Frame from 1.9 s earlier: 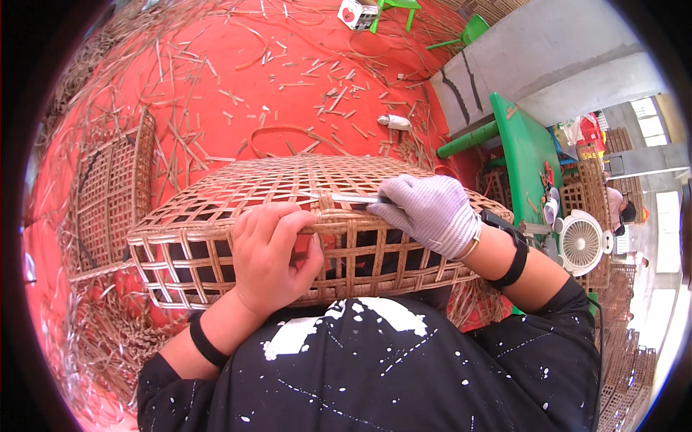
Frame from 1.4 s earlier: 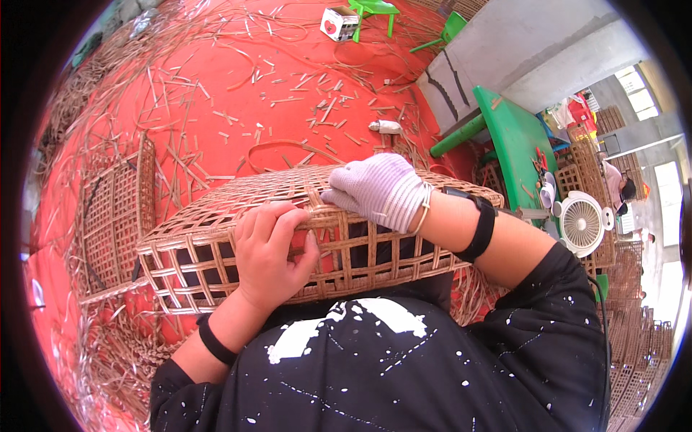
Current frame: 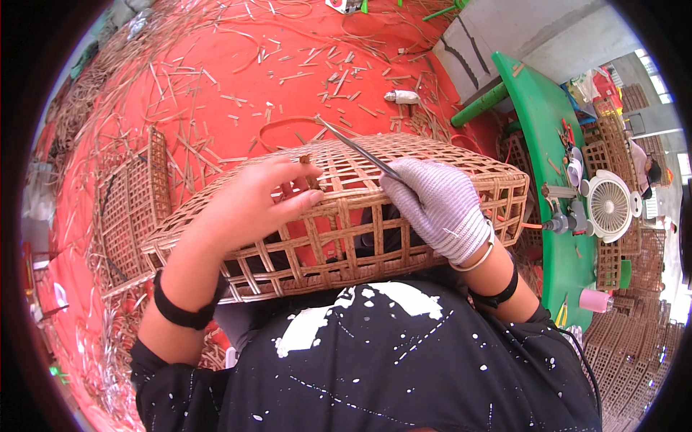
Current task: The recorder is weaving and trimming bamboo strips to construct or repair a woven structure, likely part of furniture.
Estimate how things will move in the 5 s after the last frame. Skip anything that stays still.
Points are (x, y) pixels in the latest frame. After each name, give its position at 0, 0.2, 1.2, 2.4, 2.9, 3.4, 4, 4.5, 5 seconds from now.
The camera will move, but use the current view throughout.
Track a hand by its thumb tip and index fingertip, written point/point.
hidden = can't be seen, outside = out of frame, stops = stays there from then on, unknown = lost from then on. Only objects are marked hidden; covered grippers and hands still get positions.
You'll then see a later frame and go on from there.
pointed metal weaving tool: (365, 154) (362, 154) (356, 157) (395, 224) (381, 256) (385, 252) (346, 217) (332, 204) (328, 202)
woven lattice basket frame: (341, 216) (338, 214) (369, 214) (290, 223) (283, 231) (300, 228) (305, 221) (300, 221) (299, 224)
short brown bamboo strip: (308, 171) (316, 186) (316, 180) (311, 192) (311, 192) (323, 186) (339, 155) (334, 166) (333, 172)
left hand: (316, 198)/(316, 176) (305, 203)/(302, 190) (300, 195)/(299, 189) (291, 253)/(297, 213) (337, 281)/(337, 260) (305, 191)/(313, 184) (326, 155)/(331, 172) (320, 169)/(325, 178) (321, 168)/(331, 174)
right hand: (389, 183)/(392, 176) (387, 184)/(391, 177) (380, 183)/(385, 176) (449, 247)/(427, 225) (484, 206)/(418, 188) (545, 107)/(480, 244) (519, 47)/(455, 208) (501, 39)/(433, 190) (484, 21)/(436, 184)

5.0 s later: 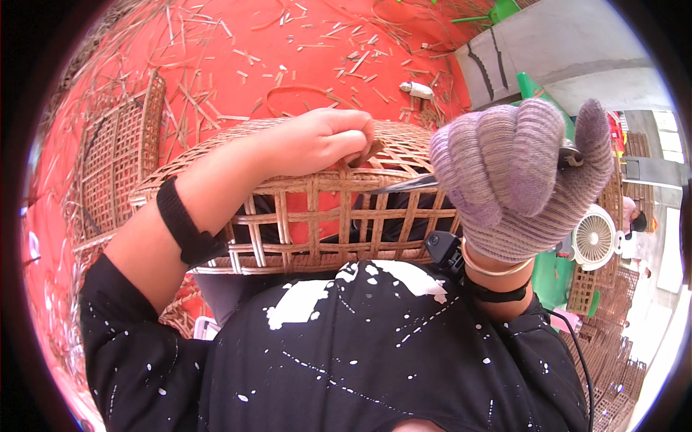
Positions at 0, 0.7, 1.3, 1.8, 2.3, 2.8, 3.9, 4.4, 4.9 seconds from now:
pointed metal weaving tool: (419, 183) (418, 177) (412, 167) (394, 193) (423, 178) (410, 183) (410, 145) (378, 161) (349, 196)
woven lattice basket frame: (328, 197) (326, 196) (336, 194) (324, 193) (328, 194) (333, 195) (353, 198) (348, 195) (372, 177)
short brown bamboo strip: (373, 149) (371, 166) (366, 162) (365, 164) (365, 159) (358, 161) (346, 158) stops
left hand: (360, 143)/(367, 151) (366, 144)/(345, 162) (353, 127)/(340, 157) (357, 120)/(344, 152) (355, 113)/(344, 146) (353, 111)/(342, 144) (346, 109)/(341, 139) (367, 102)/(359, 127) (345, 112)/(336, 135)
right hand: (598, 88)/(548, 199) (600, 88)/(546, 200) (557, 91)/(508, 183) (548, 187)/(451, 237) (553, 124)/(519, 186) (551, 121)/(497, 209) (500, 31)/(477, 87) outside/(343, 65) (167, 192)/(196, 188)

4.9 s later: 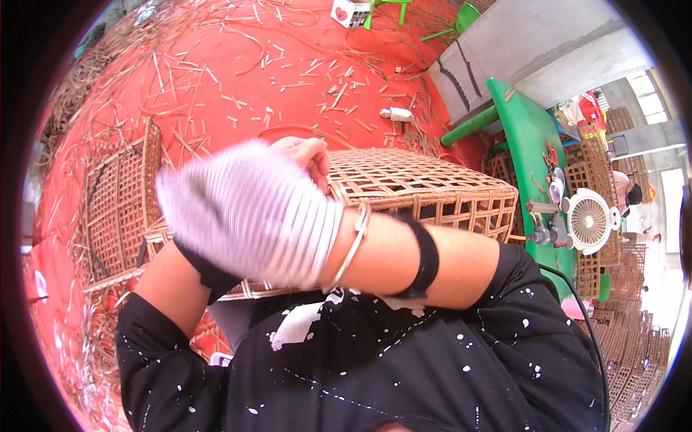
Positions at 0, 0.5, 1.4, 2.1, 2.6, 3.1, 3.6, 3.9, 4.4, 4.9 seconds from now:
pointed metal weaving tool: (331, 213) (323, 233) hidden (319, 238) (325, 204) (341, 187) (341, 192) (337, 199) (316, 211) (324, 181)
woven lattice basket frame: (357, 200) (336, 218) (328, 236) (331, 220) (323, 217) (322, 216) (323, 217) stops
short brown bamboo strip: (335, 190) (337, 192) hidden (343, 194) (349, 190) (348, 187) (349, 190) (349, 190) (346, 191) (354, 198)
right hand: (185, 222)/(209, 219) (256, 349)/(284, 330) (232, 188)/(237, 173) (256, 345)/(288, 328) (362, 90)/(365, 163) (393, 33)/(404, 119) (408, 57)/(411, 144) (407, 55)/(415, 150) (371, 96)/(389, 195) (297, 40)/(317, 112)

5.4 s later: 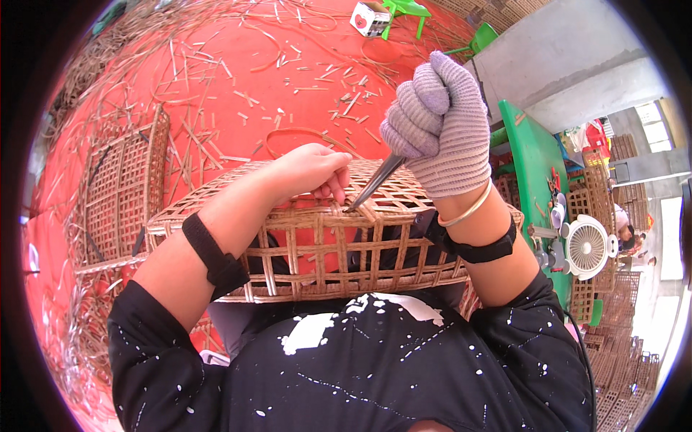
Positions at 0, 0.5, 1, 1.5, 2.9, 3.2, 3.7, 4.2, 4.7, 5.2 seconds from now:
pointed metal weaving tool: (381, 175) (372, 212) (348, 250) (359, 233) (417, 190) (421, 193) (430, 218) (444, 199) (421, 194) (395, 209)
woven lattice basket frame: (335, 227) (338, 227) (338, 227) (333, 226) (338, 226) (349, 224) (357, 224) (359, 224) (359, 223) (367, 226)
short brown bamboo strip: (364, 210) (357, 210) (358, 210) (361, 206) (356, 202) (354, 205) (350, 220) (358, 195) (351, 200) (350, 201)
left hand: (350, 157)/(341, 185) (343, 157)/(340, 184) (343, 152)/(340, 180) (346, 155)/(344, 183) (343, 155)/(338, 182) (340, 157)/(334, 184) (341, 165)/(335, 186) (354, 207)/(347, 203) (341, 218)/(340, 202) (341, 215)/(340, 201)
right hand: (434, 50)/(449, 104) (457, 141)/(432, 213) (314, 374)/(335, 350) (385, 326)/(384, 313) (497, 117)/(478, 172) (453, 152)/(446, 174) (447, 179)/(439, 179) (489, 165)/(482, 166) (455, 169)/(452, 167) (445, 208)/(416, 201)

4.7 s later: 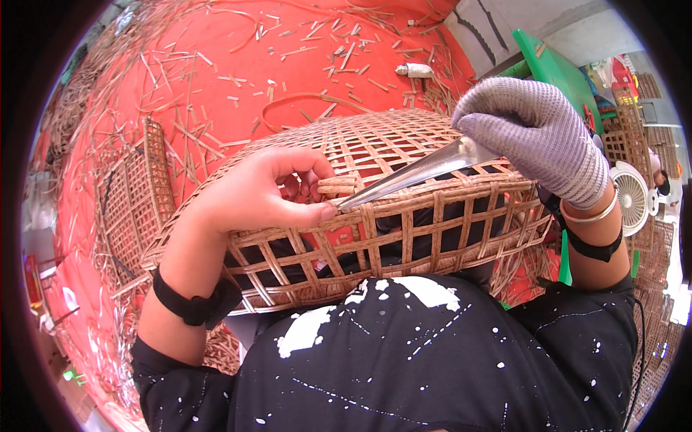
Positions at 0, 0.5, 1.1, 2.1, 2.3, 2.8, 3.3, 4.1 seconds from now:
pointed metal weaving tool: (422, 171) (386, 198) (378, 194) (382, 214) (396, 204) (379, 198) (375, 197) (370, 207)
woven lattice basket frame: (351, 212) (360, 215) (362, 214) (362, 216) (360, 215) (362, 213) (362, 214) (373, 219)
short brown bamboo strip: (336, 186) (333, 188) (317, 164) (314, 154) (317, 154) (318, 155) (317, 156) (309, 152)
left hand: (325, 212)/(326, 189) (322, 212)/(323, 190) (314, 180)/(320, 181) (310, 161)/(319, 175) (315, 161)/(323, 172) (318, 163)/(324, 175) (318, 162)/(324, 174) (307, 151)/(319, 170)
right hand: (465, 129)/(461, 125) (457, 186)/(414, 183) (443, 181)/(407, 177) (433, 230)/(411, 211) (453, 222)/(427, 204) (448, 182)/(421, 178) (444, 177)/(430, 177) (423, 224)/(397, 207)

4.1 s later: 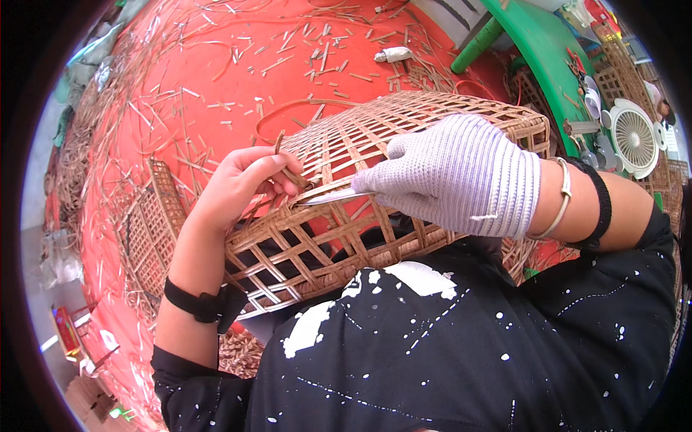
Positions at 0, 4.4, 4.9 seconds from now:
woven lattice basket frame: (357, 205) (354, 203) (349, 226)

